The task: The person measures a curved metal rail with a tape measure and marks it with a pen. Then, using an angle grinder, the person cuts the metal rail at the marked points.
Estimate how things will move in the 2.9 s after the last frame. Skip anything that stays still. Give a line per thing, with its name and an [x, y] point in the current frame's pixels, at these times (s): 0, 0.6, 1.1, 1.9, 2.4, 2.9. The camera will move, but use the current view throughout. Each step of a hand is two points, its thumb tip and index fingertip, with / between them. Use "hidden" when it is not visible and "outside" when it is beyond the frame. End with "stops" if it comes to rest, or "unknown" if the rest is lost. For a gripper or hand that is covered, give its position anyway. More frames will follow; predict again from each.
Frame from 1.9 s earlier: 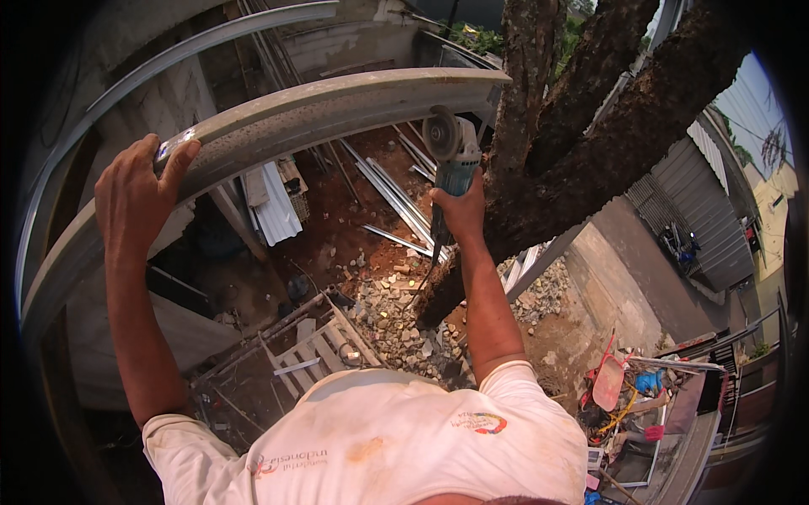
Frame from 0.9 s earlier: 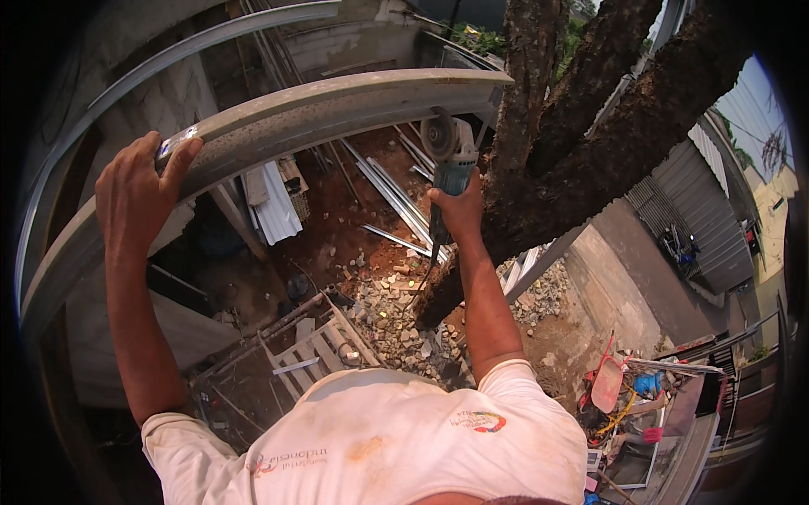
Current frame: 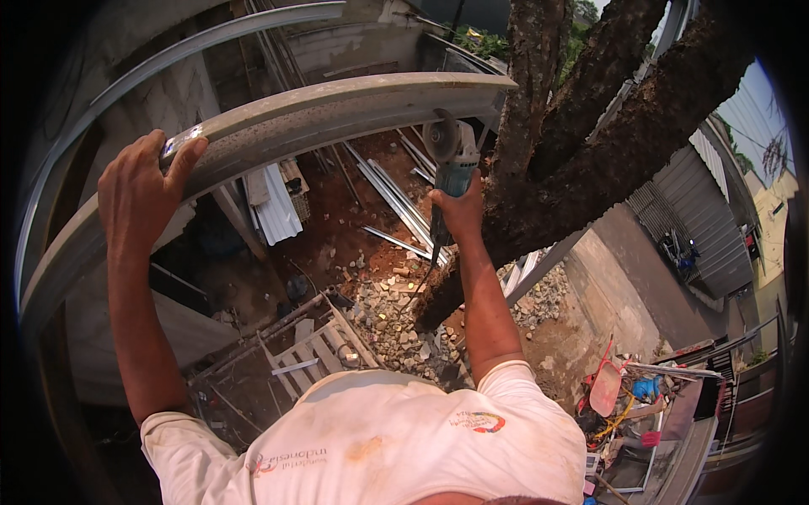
teal angle grinder: [451, 173] [453, 171] [452, 174] [484, 210] [458, 247] [412, 275]
left hand: [204, 140]/[157, 157] [204, 139]/[156, 159] [204, 140]/[158, 158] [202, 138]/[158, 158] [391, 311]/[379, 288] [409, 322]/[410, 308]
right hand: [434, 191]/[462, 170] [434, 191]/[459, 170] [434, 194]/[459, 173] [464, 227]/[487, 201] [438, 259]/[447, 246] [395, 290]/[404, 278]

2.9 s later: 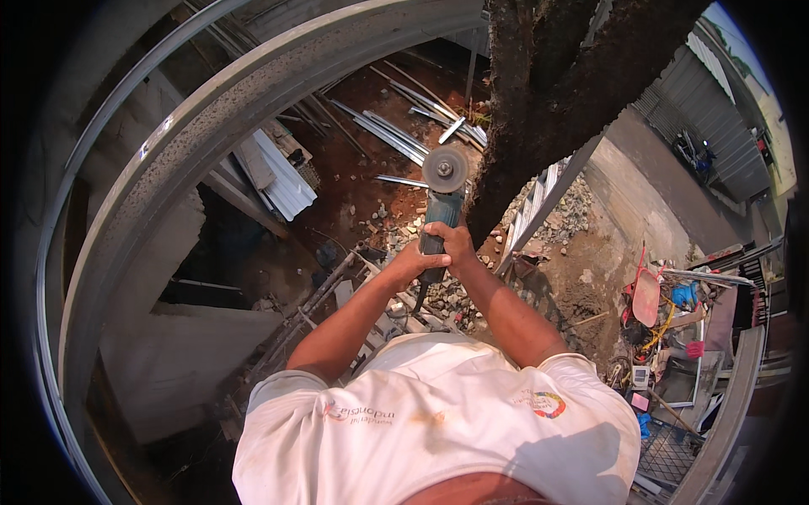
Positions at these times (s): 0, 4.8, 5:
teal angle grinder: [442, 210] [440, 258] [440, 255]
right hand: [428, 229]/[434, 215] [435, 252]/[433, 254] [430, 252]/[428, 254]

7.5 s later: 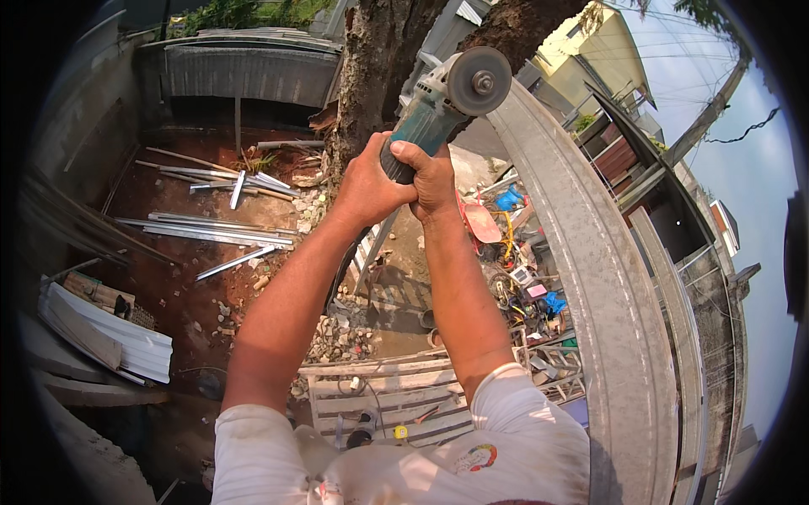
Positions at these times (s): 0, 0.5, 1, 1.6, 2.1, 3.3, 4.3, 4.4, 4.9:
teal angle grinder: [432, 111] [449, 98] [457, 92] [456, 92] [455, 93] [451, 92] [451, 95] stops
left hand: [422, 187]/[393, 139] [428, 168]/[402, 123] [429, 157]/[407, 108] [431, 152]/[411, 109] [432, 155]/[410, 106] [424, 153]/[403, 102] [437, 161]/[407, 100] [436, 161]/[407, 101] [426, 158]/[415, 120]
right hand: [399, 145]/[407, 125] [410, 125]/[418, 107] [416, 114]/[426, 95] [417, 107]/[427, 94] [416, 108]/[431, 94] [412, 108]/[433, 90] [414, 109]/[439, 93] stops

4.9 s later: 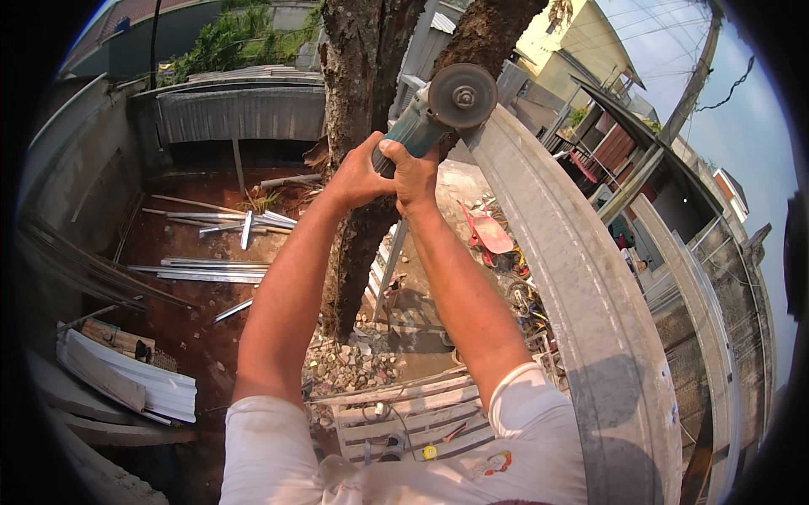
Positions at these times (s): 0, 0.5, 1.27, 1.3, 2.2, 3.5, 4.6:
teal angle grinder: [423, 122] [426, 121] [425, 123] [425, 123] [422, 130] [419, 143] [414, 150]
left hand: [409, 184]/[394, 147] [411, 184]/[395, 143] [415, 188]/[391, 137] [415, 189]/[393, 137] [410, 192]/[392, 148] [410, 206]/[384, 155] [407, 210]/[387, 172]
right hand: [388, 144]/[408, 121] [389, 143]/[410, 121] [390, 145]/[410, 122] [390, 145]/[410, 122] [388, 153]/[407, 129] [386, 167]/[403, 141] [384, 176]/[400, 150]

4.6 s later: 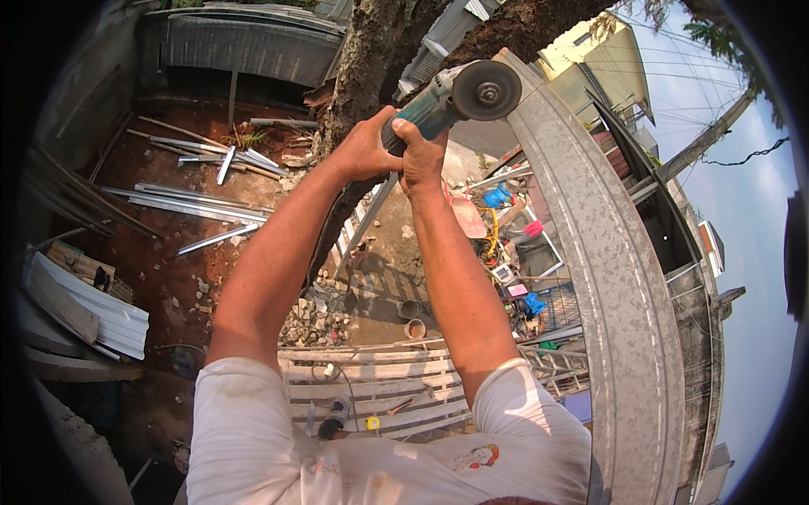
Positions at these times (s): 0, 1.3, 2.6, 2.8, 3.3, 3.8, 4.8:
teal angle grinder: [436, 106] [440, 96] [438, 101] [438, 100] [392, 136] [348, 215] [364, 317]
left hand: [412, 165]/[399, 123] [413, 157]/[398, 114] [406, 162]/[390, 111] [406, 161]/[392, 114] [379, 203]/[357, 161] [350, 277]/[341, 247] unknown
right hand: [399, 123]/[420, 102] [401, 112]/[421, 94] [397, 115]/[418, 97] [398, 115]/[416, 98] [358, 165]/[374, 144] [332, 242]/[328, 228] [367, 294]/[364, 295]

